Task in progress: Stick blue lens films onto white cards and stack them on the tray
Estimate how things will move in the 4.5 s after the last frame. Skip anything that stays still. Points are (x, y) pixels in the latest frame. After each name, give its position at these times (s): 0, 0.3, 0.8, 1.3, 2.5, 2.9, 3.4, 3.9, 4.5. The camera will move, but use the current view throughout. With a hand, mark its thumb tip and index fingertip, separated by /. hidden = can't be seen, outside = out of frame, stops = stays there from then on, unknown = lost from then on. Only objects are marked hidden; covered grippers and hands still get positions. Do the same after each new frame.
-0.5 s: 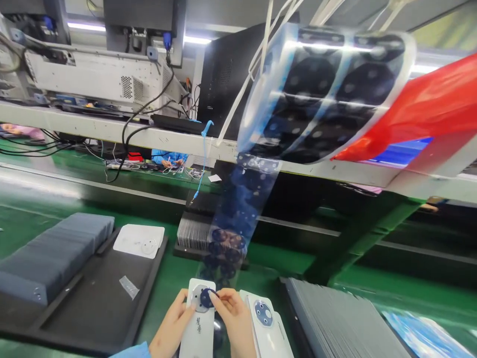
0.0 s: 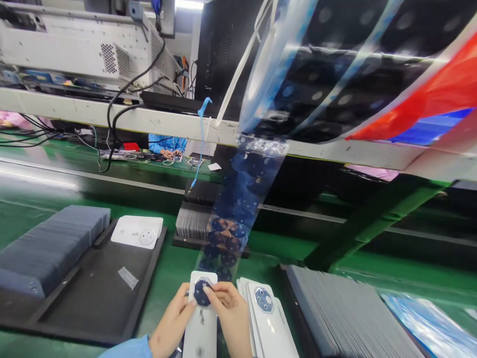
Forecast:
white phone-back card: (201, 316) (200, 319) (200, 322) (201, 324) (205, 326) (206, 328) (206, 330) (204, 333) (201, 336)
left hand: (200, 296)/(200, 290) (200, 297)/(200, 291) (200, 298)/(200, 291) (200, 299)/(202, 295) (202, 299)/(201, 286) (202, 300)/(203, 288) (202, 303)/(203, 287) (202, 300)/(203, 289) (208, 307)/(202, 298)
right hand: (207, 288)/(213, 291) (208, 288)/(214, 289) (207, 287)/(213, 290) (205, 289)/(210, 291) (207, 289)/(211, 291) (207, 289)/(211, 292) (208, 290)/(211, 292) (205, 292)/(208, 294) (205, 288)/(204, 296)

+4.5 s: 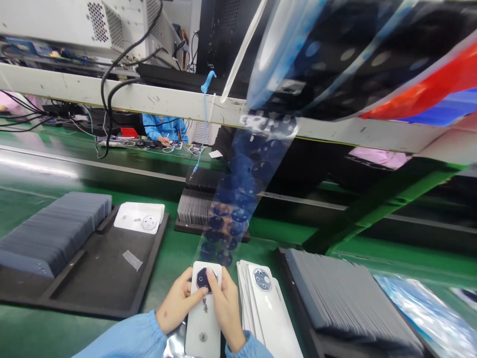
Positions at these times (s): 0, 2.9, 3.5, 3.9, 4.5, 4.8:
white phone-back card: (204, 311) (277, 316) stops
white phone-back card: (139, 217) (196, 311) (209, 306) (210, 308) stops
round blue lens film: (206, 279) (272, 287) stops
round blue lens film: hidden (211, 313) (208, 278) (209, 279) stops
left hand: (211, 286)/(205, 278) (202, 278)/(197, 278) (204, 283)/(202, 275) (204, 283)/(202, 276) (205, 285)/(202, 279) (205, 285)/(196, 284)
right hand: (208, 269)/(207, 276) (212, 301)/(218, 307) (208, 274)/(216, 283) (208, 275)/(215, 285) (206, 278)/(212, 285) (205, 279)/(226, 270)

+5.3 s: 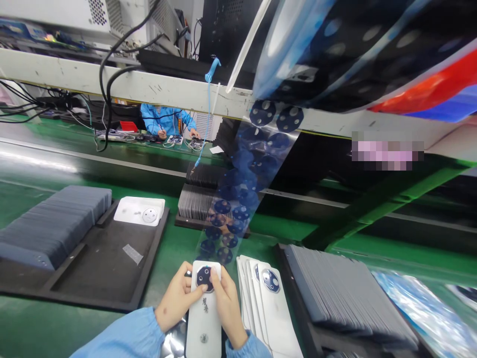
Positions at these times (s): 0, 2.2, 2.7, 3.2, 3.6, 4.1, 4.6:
white phone-back card: (205, 309) hidden (271, 300) stops
white phone-back card: (139, 211) (180, 244) (200, 297) (198, 296) (200, 292) (201, 294) (201, 297)
round blue lens film: (206, 278) hidden (264, 276) stops
left hand: (211, 282)/(195, 277) (181, 233)/(180, 239) (211, 272)/(208, 277) (204, 268)/(204, 269) (198, 268)/(200, 261) (199, 273)/(200, 264) (201, 274)/(201, 265)

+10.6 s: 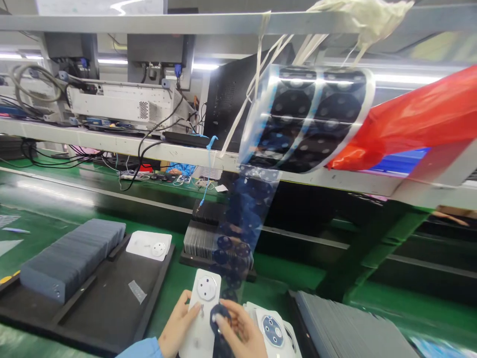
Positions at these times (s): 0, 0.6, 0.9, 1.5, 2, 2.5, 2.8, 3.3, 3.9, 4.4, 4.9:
white phone-back card: (200, 315) (210, 325) (209, 326) (209, 331) (209, 333) (208, 337) (206, 335) (209, 341) (205, 339) (246, 355) outside
round blue lens film: hidden (213, 319) (213, 322) (214, 326) (214, 325) (214, 325) (211, 324) (214, 327) (212, 318) (244, 327) (277, 337)
left hand: (204, 303)/(199, 305) (207, 317)/(206, 306) (207, 319)/(207, 308) (206, 320)/(209, 311) (206, 321)/(209, 311) (207, 321)/(209, 312) (207, 316)/(207, 314) (212, 323)/(208, 324) (208, 323)/(204, 314) (176, 280)/(184, 266) (157, 254)/(159, 235)

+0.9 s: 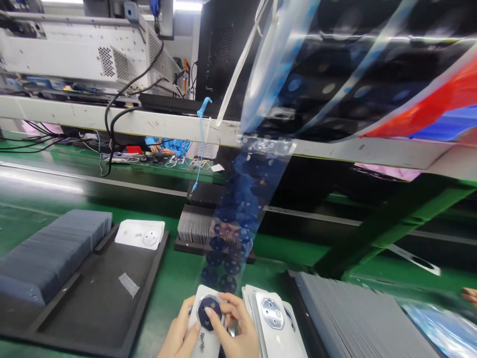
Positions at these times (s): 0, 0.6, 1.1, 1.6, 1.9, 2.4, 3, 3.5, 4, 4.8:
white phone-back card: (205, 327) (204, 332) (204, 335) (204, 338) (202, 338) (205, 344) (201, 342) (246, 351) outside outside
white phone-back card: (140, 234) (140, 234) (140, 234) (140, 234) (140, 234) (140, 234) (140, 234) (140, 234) (137, 234) (188, 341)
round blue lens film: (209, 312) (211, 315) (211, 314) (211, 314) (208, 314) (211, 318) (208, 308) (242, 313) (276, 318) (276, 318)
left hand: (202, 317)/(203, 300) (202, 318)/(205, 303) (202, 318)/(205, 303) (202, 318)/(205, 305) (202, 314)/(203, 307) (208, 321)/(204, 317) (204, 321)/(200, 308) (165, 279)/(175, 261) (148, 245)/(149, 225) (208, 302)/(205, 310)

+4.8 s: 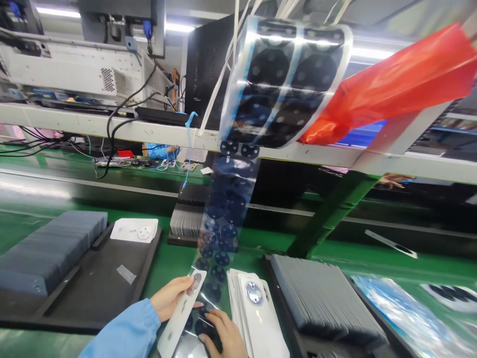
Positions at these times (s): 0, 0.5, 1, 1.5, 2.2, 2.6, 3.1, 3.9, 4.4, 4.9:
white phone-back card: (182, 313) (183, 315) (182, 318) (186, 319) (200, 312) (201, 313) (201, 313) (200, 314) (201, 315) (201, 319)
round blue lens film: hidden (204, 322) (204, 326) (202, 308) (200, 284) (202, 285) (202, 284) (201, 285) (201, 286) (203, 291)
left hand: (198, 279)/(196, 286) (197, 281)/(195, 288) (195, 281)/(194, 288) (197, 282)/(194, 288) (195, 284)/(198, 273) (196, 285)/(200, 273) (196, 285)/(200, 273) (197, 284)/(201, 273) (202, 287)/(201, 276) (208, 295)/(202, 287)
right hand: (207, 331)/(206, 316) (205, 325)/(203, 318) (210, 329)/(201, 327) unknown

